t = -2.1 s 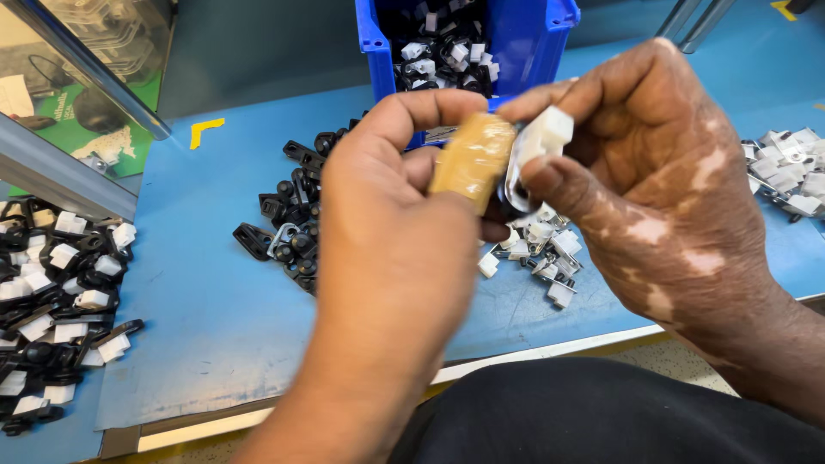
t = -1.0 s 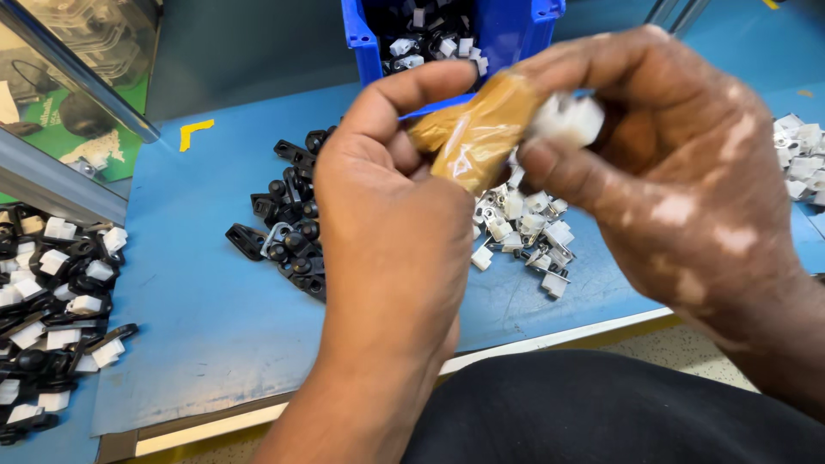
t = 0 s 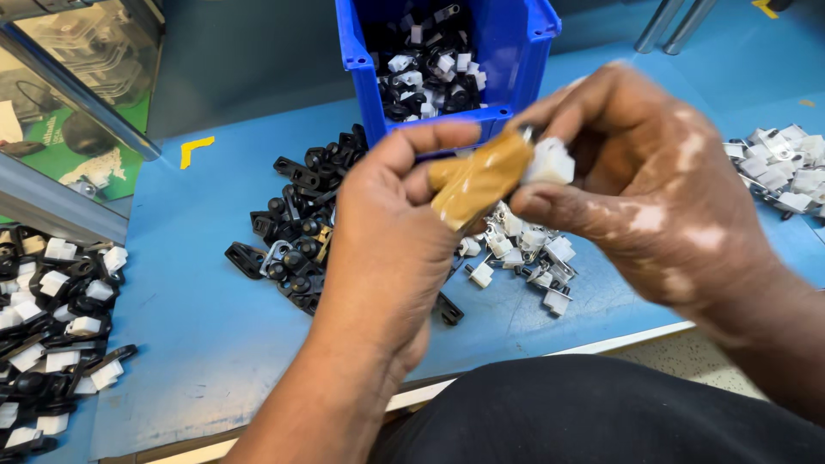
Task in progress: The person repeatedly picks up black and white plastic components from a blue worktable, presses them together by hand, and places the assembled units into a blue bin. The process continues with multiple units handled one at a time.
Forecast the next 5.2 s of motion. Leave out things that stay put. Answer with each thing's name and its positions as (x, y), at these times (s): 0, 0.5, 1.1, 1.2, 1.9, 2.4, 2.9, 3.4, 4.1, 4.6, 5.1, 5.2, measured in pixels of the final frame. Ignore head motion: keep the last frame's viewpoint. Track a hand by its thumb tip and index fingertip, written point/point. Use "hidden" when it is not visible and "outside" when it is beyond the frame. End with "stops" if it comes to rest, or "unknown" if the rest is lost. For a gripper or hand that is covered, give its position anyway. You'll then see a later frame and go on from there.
white plastic block with metal bracket: (557, 302) (557, 302) (524, 278) (530, 283) (502, 178) (462, 122) (509, 113) hidden hidden hidden (473, 184) (468, 193)
black plastic link: (447, 309) (449, 277) (450, 251) (460, 248) (483, 179) (477, 157) (499, 144) (507, 137) (502, 131) (498, 185) (493, 152) (507, 136)
left hand: (485, 192)/(467, 149) (466, 262)/(467, 247) (436, 264)/(451, 209) (439, 262)/(463, 210) (455, 185)/(495, 189) (478, 177)/(467, 109) (468, 151)/(470, 113) (484, 106)/(465, 90) (474, 134)/(462, 80) (509, 127)/(503, 74) (453, 170)/(438, 114) (477, 201)/(455, 134)
right hand: (515, 197)/(542, 140) (553, 270)/(534, 278) (537, 328)/(502, 303) (529, 300)/(513, 276) (515, 208)/(508, 168) (514, 155)/(503, 102) (536, 149)/(570, 95) (536, 122)/(545, 99) (535, 182)/(553, 128) (494, 233)/(540, 136) (485, 228)/(540, 144) (483, 232)/(537, 154)

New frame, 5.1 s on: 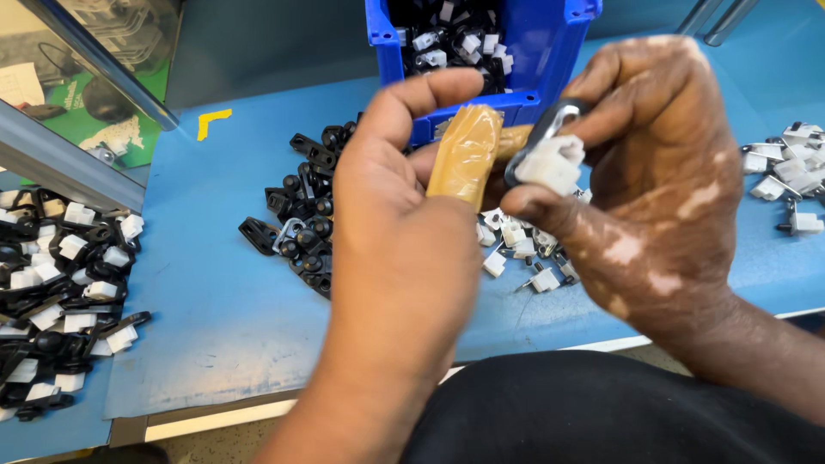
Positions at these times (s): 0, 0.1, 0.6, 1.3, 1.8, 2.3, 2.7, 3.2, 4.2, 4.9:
white plastic block with metal bracket: (550, 164) (549, 170) (534, 259) hidden hidden hidden hidden hidden hidden hidden
black plastic link: (539, 137) (554, 119) (513, 251) hidden hidden hidden hidden hidden hidden hidden
white plastic block with metal bracket: (494, 263) (494, 263) (494, 263) (493, 253) (534, 182) (548, 224) (553, 200) (542, 189) (521, 128) (517, 71)
black plastic link: hidden hidden hidden (418, 263) (465, 303) (444, 283) (519, 235) (501, 201) (505, 197) (489, 110)
left hand: (485, 155)/(473, 93) (507, 191)/(487, 118) (472, 228)/(458, 152) (399, 215)/(402, 195) (463, 240)/(471, 202) (466, 316)/(464, 287) (487, 223)/(519, 191) (476, 204)/(503, 192) (510, 138)/(500, 110) (465, 102)/(457, 77)
right hand: (519, 220)/(585, 132) (516, 223)/(579, 143) (524, 312)/(519, 262) (495, 266)/(488, 247) (532, 194)/(521, 171) (552, 226)/(549, 218) (565, 215)/(560, 179) (559, 209)/(556, 171) (529, 183)/(556, 126) (534, 111)/(546, 58)

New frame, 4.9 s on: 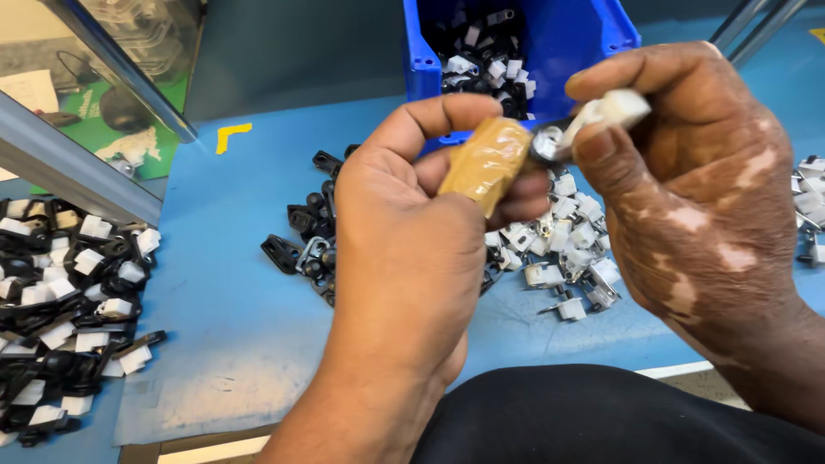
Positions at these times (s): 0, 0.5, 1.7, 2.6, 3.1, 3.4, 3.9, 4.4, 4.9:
white plastic block with metal bracket: (603, 119) (594, 159) hidden hidden hidden hidden hidden hidden hidden
white plastic block with metal bracket: (543, 275) (543, 275) (543, 275) (549, 236) (578, 211) (588, 151) (585, 166) (608, 126) (584, 131)
black plastic link: hidden hidden hidden (508, 270) (531, 211) (585, 191) (552, 220) (552, 154) (528, 135)
left hand: (514, 133)/(503, 108) (557, 124)/(539, 82) (444, 284)/(452, 265) (493, 252)/(522, 230) (503, 210)/(529, 215) (531, 231)/(557, 144) (554, 170)/(556, 114) (489, 180)/(481, 139) (504, 117)/(490, 83)
right hand: (587, 145)/(593, 94) (599, 201)/(619, 150) (527, 290)/(519, 244) (560, 256)/(545, 220) (595, 232)/(581, 191) (582, 163)/(566, 139) (596, 205)/(607, 153) (574, 149)/(625, 94) (541, 139)/(557, 115)

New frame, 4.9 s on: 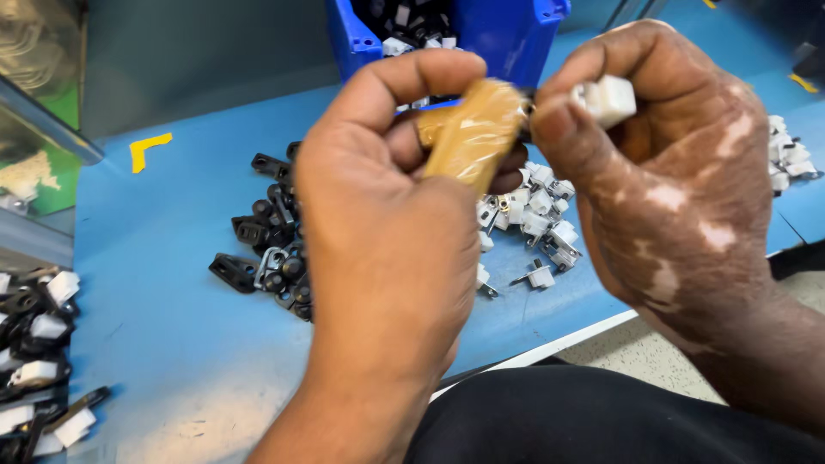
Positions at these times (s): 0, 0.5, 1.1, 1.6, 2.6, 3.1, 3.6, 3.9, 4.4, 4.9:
white plastic block with metal bracket: (603, 102) (609, 154) (640, 137) (565, 257) hidden hidden hidden hidden hidden hidden
black plastic link: (534, 113) (606, 100) (628, 105) (543, 263) hidden hidden hidden hidden hidden hidden
white plastic block with metal bracket: (482, 277) (482, 277) (482, 277) (482, 277) (551, 202) (565, 180) (567, 176) (560, 175) (587, 163) (610, 131)
black plastic link: hidden hidden hidden hidden hidden (433, 218) (484, 227) (534, 193) (548, 171) (573, 152)
left hand: (509, 95)/(484, 60) (547, 144)/(529, 101) (568, 165)/(560, 99) (428, 244)/(448, 200) (422, 248)/(433, 228) (464, 207)/(460, 192) (466, 240)/(481, 184) (492, 208)/(519, 196) (497, 192)/(528, 184) (508, 161)/(543, 162)
right hand: (552, 116)/(561, 88) (580, 209)/(624, 113) (624, 192)/(666, 116) (564, 264)/(548, 216) (558, 219)/(541, 190) (561, 188)/(549, 165) (566, 187)/(557, 164) (571, 198)/(570, 156) (603, 177)/(589, 144) (619, 151)/(608, 105)

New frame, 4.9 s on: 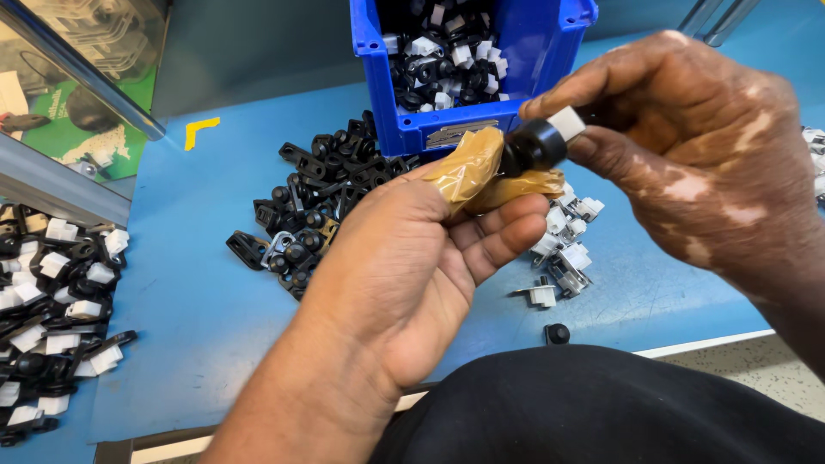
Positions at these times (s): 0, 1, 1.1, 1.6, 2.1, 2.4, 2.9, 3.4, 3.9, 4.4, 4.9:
white plastic block with metal bracket: (565, 125) (503, 101) (528, 98) (554, 100) (593, 109) (603, 84) (526, 136) (535, 151) (538, 250) hidden hidden
black plastic link: (532, 146) (486, 158) (502, 172) (517, 168) (506, 153) (498, 144) (485, 128) (528, 91) (512, 239) hidden hidden
white plastic block with metal bracket: (541, 296) (541, 296) (541, 296) (541, 296) (541, 296) (541, 296) (541, 296) (541, 296) (541, 296) (541, 296) (503, 259)
black plastic link: hidden hidden hidden hidden hidden hidden hidden hidden hidden (443, 227) (455, 250)
black plastic link: (557, 335) (557, 335) (557, 335) (557, 335) (557, 335) (557, 335) (557, 335) (557, 335) (557, 335) (551, 329) (456, 336)
left hand: (468, 151)/(509, 155) (452, 166)/(438, 62) (469, 169)/(463, 93) (484, 153)/(477, 117) (498, 138)/(482, 106) (498, 112)/(477, 66) (472, 91)/(443, 32) (490, 160)/(471, 92) (454, 206)/(435, 171) (466, 239)/(449, 215) (430, 250)/(446, 226)
right hand: (574, 146)/(568, 99) (510, 136)/(523, 64) (511, 142)/(540, 62) (538, 137)/(578, 73) (529, 135)/(543, 97) (555, 124)/(552, 96) (518, 174)/(535, 121) (484, 197)/(541, 92) (490, 266)/(486, 206) (526, 331)/(542, 311) (504, 295)/(492, 270)

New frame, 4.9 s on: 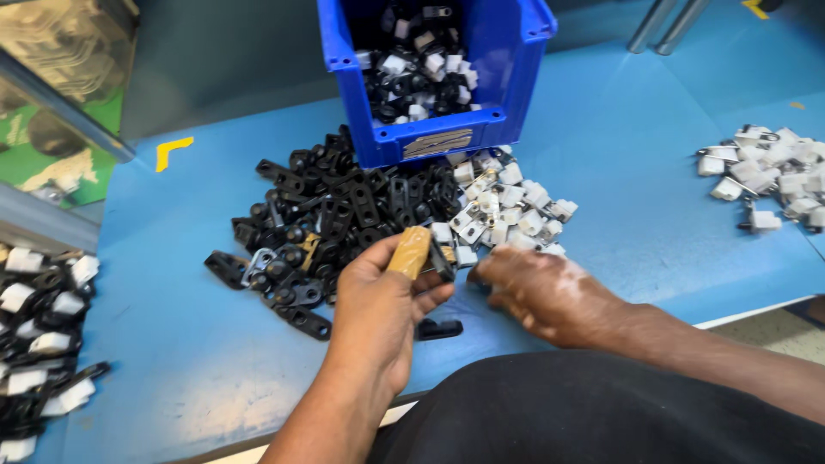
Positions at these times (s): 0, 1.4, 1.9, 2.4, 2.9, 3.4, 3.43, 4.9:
white plastic block with metal bracket: (487, 268) (530, 152) (512, 166) (467, 153) (405, 148) (560, 179) (591, 168) (470, 142)
black plastic link: (440, 260) (523, 208) (495, 214) (476, 201) (423, 149) (522, 169) (532, 164) (463, 144)
left hand: (414, 262)/(428, 237) (496, 176)/(489, 159) (473, 185)/(469, 149) (449, 176)/(444, 163) (391, 165)/(381, 124) (490, 177)/(482, 134) (501, 173)/(490, 132) (465, 334)/(452, 297)
right hand: (490, 302)/(477, 278) (533, 175)/(521, 139) (509, 195)/(527, 135) (484, 175)/(514, 124) (431, 145)/(462, 118) (527, 166)/(542, 154) (544, 156)/(553, 146) (512, 189)/(511, 138)

